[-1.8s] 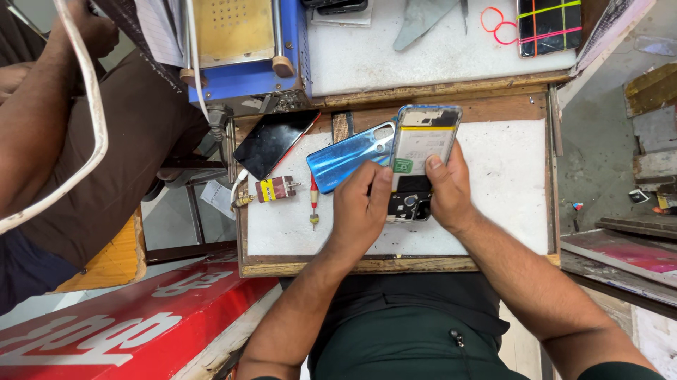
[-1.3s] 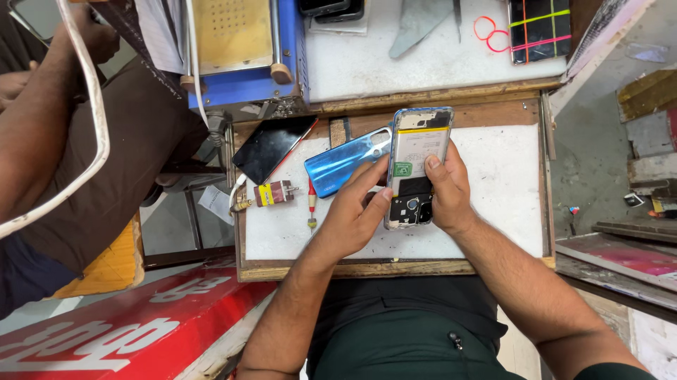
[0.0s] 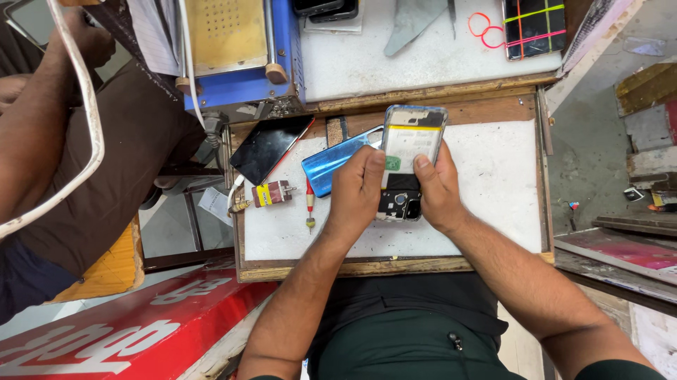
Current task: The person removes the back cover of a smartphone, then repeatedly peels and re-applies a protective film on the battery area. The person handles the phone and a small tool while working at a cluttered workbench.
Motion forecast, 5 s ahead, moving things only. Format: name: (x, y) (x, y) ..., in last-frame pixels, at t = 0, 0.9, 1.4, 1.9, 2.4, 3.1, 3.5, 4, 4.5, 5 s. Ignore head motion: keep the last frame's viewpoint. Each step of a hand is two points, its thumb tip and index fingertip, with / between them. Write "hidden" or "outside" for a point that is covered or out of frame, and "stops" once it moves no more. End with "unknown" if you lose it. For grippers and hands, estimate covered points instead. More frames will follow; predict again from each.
opened smartphone with exposed battery: (407, 164) (407, 169) (402, 174) (398, 181) (402, 175) (396, 177) (398, 174) (397, 175) (406, 173) (409, 172)
left hand: (381, 154)/(386, 167) (383, 166)/(387, 155) (378, 155)/(376, 167) (372, 161)/(370, 176) (368, 175)/(371, 159) (363, 155)/(360, 145) (371, 167)/(367, 163) (365, 153)/(362, 148) (377, 164)/(378, 153) (381, 150)/(383, 156)
right hand: (420, 158)/(410, 135) (419, 160)/(407, 138) (410, 163)/(396, 147) (405, 163)/(394, 151) (410, 158)/(400, 145) (397, 164)/(395, 152) (401, 159)/(402, 144) (399, 161)/(397, 149) (413, 154)/(402, 144) (415, 154)/(404, 145)

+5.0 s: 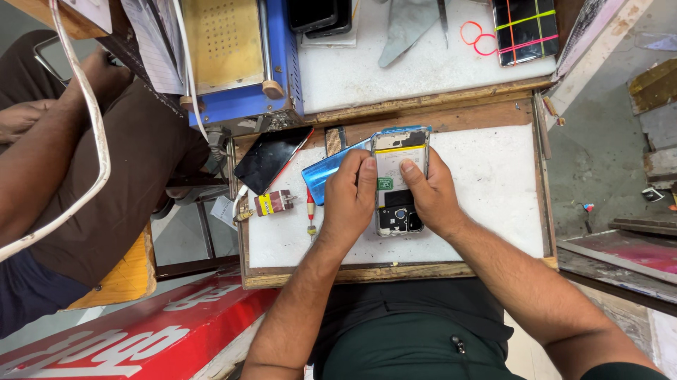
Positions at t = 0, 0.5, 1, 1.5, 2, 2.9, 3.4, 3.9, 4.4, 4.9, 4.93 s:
opened smartphone with exposed battery: (401, 180) (397, 183) (402, 181) (393, 191) (398, 187) (386, 195) (389, 192) (380, 189) (400, 169) (363, 173) (362, 173)
left hand: (372, 160)/(374, 165) (369, 161)/(370, 165) (379, 190)/(379, 161) (367, 155)/(369, 154) (371, 163)/(373, 157) (357, 167)/(360, 173) (348, 167)/(350, 156) (346, 168)/(342, 167) (377, 205)/(366, 207) (345, 183)/(356, 168) (345, 184)/(356, 169)
right hand: (406, 163)/(396, 154) (403, 166)/(394, 155) (411, 164)/(399, 154) (398, 177)/(389, 162) (403, 170)/(393, 158) (390, 182)/(384, 170) (393, 180)/(383, 169) (378, 187)/(387, 175) (408, 153)/(399, 141) (385, 191)/(394, 117) (384, 190)/(393, 117)

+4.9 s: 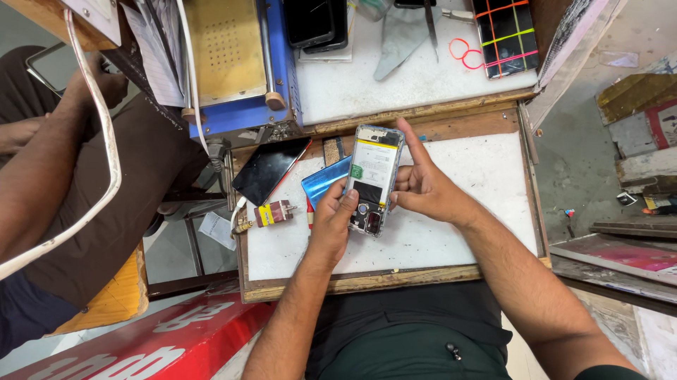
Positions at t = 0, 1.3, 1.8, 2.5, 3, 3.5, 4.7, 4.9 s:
opened smartphone with exposed battery: (371, 179) (369, 186) (390, 185) (348, 182) (368, 185) (370, 186) (366, 184) (364, 185)
left hand: (355, 190)/(363, 176) (363, 207)/(355, 196) (379, 212)/(372, 201) (338, 202)/(337, 194) (361, 206)/(359, 191) (363, 206)/(360, 191) (359, 205)/(359, 191) (356, 204)/(356, 190)
right hand: (395, 196)/(400, 125) (388, 180)/(384, 174) (390, 183)/(392, 181) (385, 185)/(380, 193) (392, 181)/(376, 173) (393, 179)/(375, 170) (392, 186)/(374, 165) (388, 184)/(375, 164)

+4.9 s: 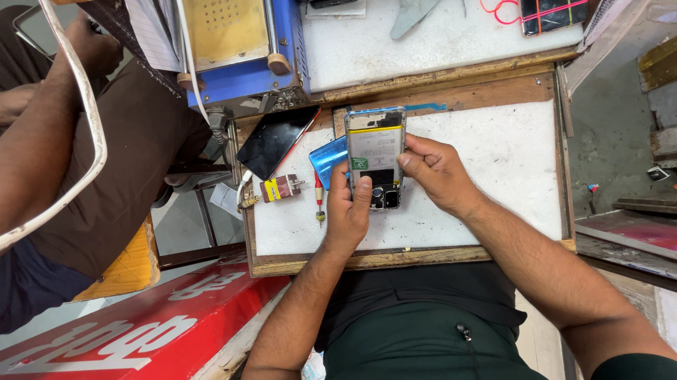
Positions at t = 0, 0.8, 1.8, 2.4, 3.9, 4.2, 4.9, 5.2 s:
right hand: (402, 158)/(387, 135) (401, 170)/(393, 129) (406, 181)/(394, 124) (405, 165)/(394, 129) (411, 154)/(400, 139) (403, 173)/(392, 134) stops

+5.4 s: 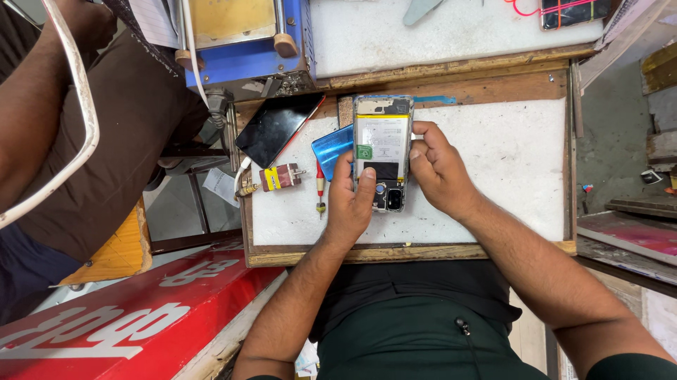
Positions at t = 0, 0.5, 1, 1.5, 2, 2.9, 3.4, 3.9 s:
opened smartphone with exposed battery: (381, 153) (374, 149) (369, 150) (367, 150) (363, 148) (354, 146) (340, 157) (343, 153)
left hand: (370, 170)/(372, 155) (363, 167)/(365, 152) (358, 168)/(360, 154) (358, 168)/(360, 154) (352, 165)/(353, 151) (346, 166)/(346, 148) (361, 176)/(344, 153) (363, 175)/(346, 151)
right hand: (413, 155)/(403, 127) (406, 170)/(398, 124) (402, 179)/(395, 127) (402, 178)/(397, 129) (399, 195)/(392, 125) (395, 195)/(378, 141) (404, 165)/(379, 157) (405, 166)/(379, 162)

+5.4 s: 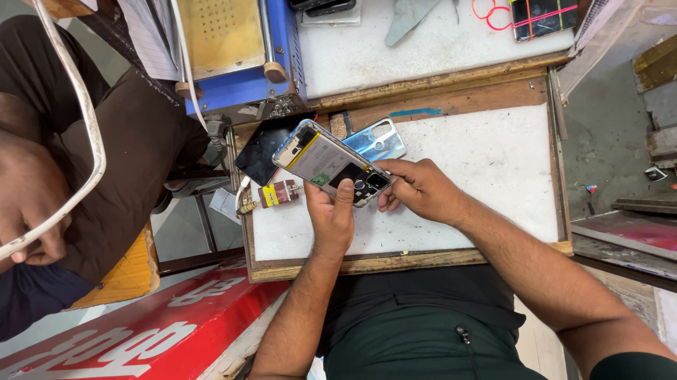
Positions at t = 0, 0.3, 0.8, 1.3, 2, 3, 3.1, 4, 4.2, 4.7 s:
opened smartphone with exposed battery: (331, 164) (329, 164) (328, 164) (327, 167) (307, 171) (321, 169) stops
left hand: (348, 182)/(333, 160) (347, 183)/(330, 161) (347, 182)/(331, 160) (348, 187)/(327, 167) (331, 189)/(303, 171) (340, 186)/(317, 169) stops
right hand: (398, 181)/(369, 166) (395, 179)/(370, 165) (400, 182)/(369, 166) (385, 176)/(383, 167) (383, 202)/(384, 200) (386, 189)/(387, 175) stops

